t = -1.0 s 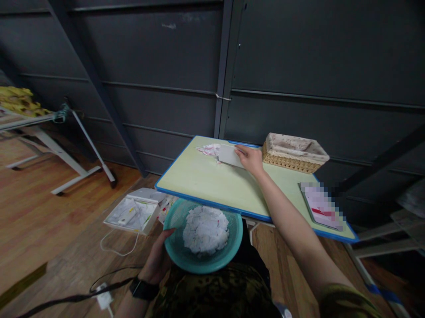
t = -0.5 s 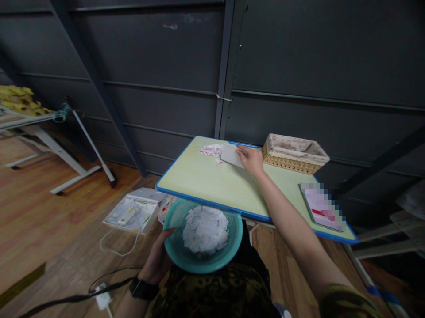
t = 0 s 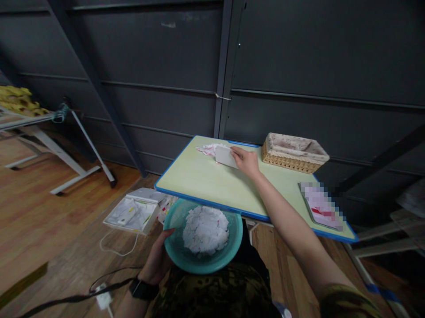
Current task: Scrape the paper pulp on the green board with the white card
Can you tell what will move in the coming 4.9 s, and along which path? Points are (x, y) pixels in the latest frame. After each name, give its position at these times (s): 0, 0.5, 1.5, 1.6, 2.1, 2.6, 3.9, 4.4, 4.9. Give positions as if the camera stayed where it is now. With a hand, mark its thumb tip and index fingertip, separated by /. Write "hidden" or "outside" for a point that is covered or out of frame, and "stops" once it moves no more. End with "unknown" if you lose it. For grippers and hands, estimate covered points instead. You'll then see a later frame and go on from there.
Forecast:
right hand: (232, 153)/(230, 149) (230, 154)/(226, 149) (232, 153)/(231, 148) (235, 151)/(234, 146) (232, 153)/(230, 148) (231, 154)/(229, 149) (226, 153)/(223, 148) (225, 155)/(221, 150) (226, 156)/(221, 152)

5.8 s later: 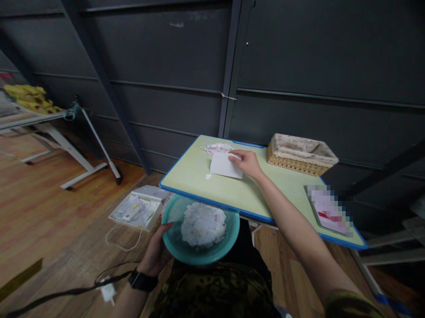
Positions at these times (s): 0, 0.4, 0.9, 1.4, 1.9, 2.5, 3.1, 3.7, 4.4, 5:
white scraper card: (226, 165) (221, 170) (214, 187) (241, 157) stops
right hand: (230, 157)/(227, 154) (225, 165)/(228, 163) (218, 176)/(220, 174) (249, 147)/(248, 146) (246, 149)/(245, 147) (247, 149)/(246, 147) (249, 149)/(247, 148) (247, 149)/(245, 149) stops

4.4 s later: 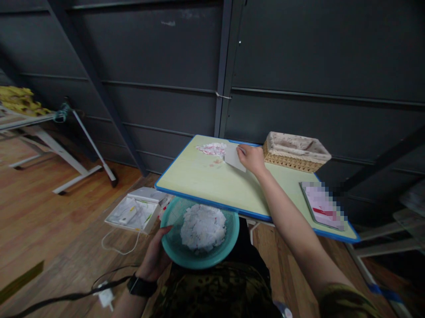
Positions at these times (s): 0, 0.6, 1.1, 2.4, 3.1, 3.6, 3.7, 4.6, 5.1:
white scraper card: (235, 158) (237, 157) (237, 158) (239, 160) (237, 162) (234, 168) (235, 165) (228, 173) (222, 180)
right hand: (239, 149)/(238, 149) (241, 149)/(239, 149) (242, 148)/(240, 148) (243, 149)/(241, 150) (241, 152)/(239, 152) (237, 156)/(235, 157) (237, 155)/(234, 156) (227, 165)/(227, 164) (224, 170)/(223, 167)

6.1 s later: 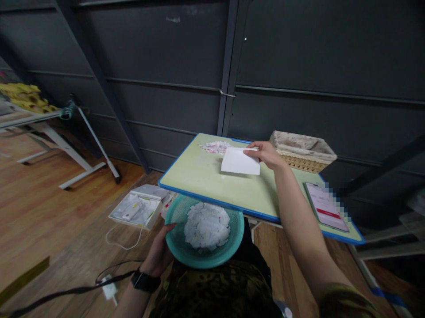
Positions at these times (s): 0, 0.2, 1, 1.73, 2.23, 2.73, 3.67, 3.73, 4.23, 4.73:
white scraper card: (240, 162) (243, 164) (224, 176) (244, 144) (212, 164) (251, 161) (241, 151) (241, 151) (248, 147) (241, 147)
teal plastic basket of paper scraps: (205, 230) (205, 229) (203, 229) (205, 230) (217, 243) (219, 244) (213, 242) stops
left hand: (180, 226)/(186, 219) (181, 226)/(186, 219) (179, 227)/(184, 216) (187, 229)/(190, 220) (196, 239)/(200, 231) (198, 240)/(202, 235) (192, 239)/(197, 230) (192, 238)/(196, 230) (194, 240)/(197, 232) (196, 240)/(194, 233)
right hand: (243, 154)/(245, 153) (245, 155)/(247, 156) (224, 168)/(225, 167) (253, 138)/(254, 140) (216, 162)/(218, 162) (256, 157)/(258, 157) (249, 153)/(247, 154) (249, 154)/(247, 156) (255, 147)/(254, 149) (248, 147)/(246, 147)

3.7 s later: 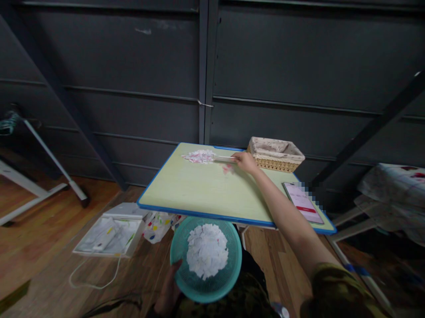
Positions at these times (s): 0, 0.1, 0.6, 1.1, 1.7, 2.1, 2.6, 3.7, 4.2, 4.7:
right hand: (232, 160)/(230, 161) (232, 161)/(230, 162) (236, 154)/(236, 155) (230, 154)/(229, 154) (236, 160)/(231, 161) (239, 156)/(236, 155) (234, 158)/(231, 158) (233, 154)/(228, 155) (233, 152)/(229, 153) (228, 155)/(223, 157)

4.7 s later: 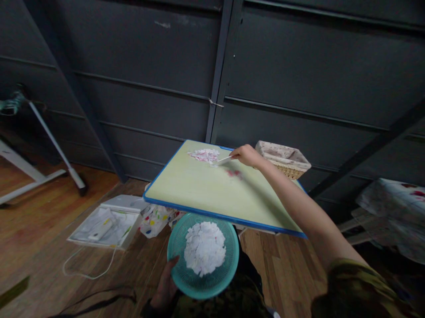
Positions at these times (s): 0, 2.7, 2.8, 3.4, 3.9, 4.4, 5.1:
white scraper card: (225, 159) (211, 163) (215, 168) (203, 177) (197, 201) (187, 177) (226, 150)
teal plastic basket of paper scraps: (203, 255) (204, 253) (204, 253) (190, 243) (189, 244) (199, 249) (207, 257)
left hand: (181, 256)/(186, 252) (180, 254)/(186, 244) (181, 256)/(185, 245) (165, 246)/(170, 233) (164, 246)/(169, 235) (174, 248)/(173, 235) (185, 255)/(190, 246)
right hand: (234, 157)/(229, 158) (222, 166)/(218, 167) (224, 168)/(219, 166) (214, 181)/(208, 179) (210, 205)/(202, 203) (192, 188)/(185, 177) (231, 148)/(232, 147)

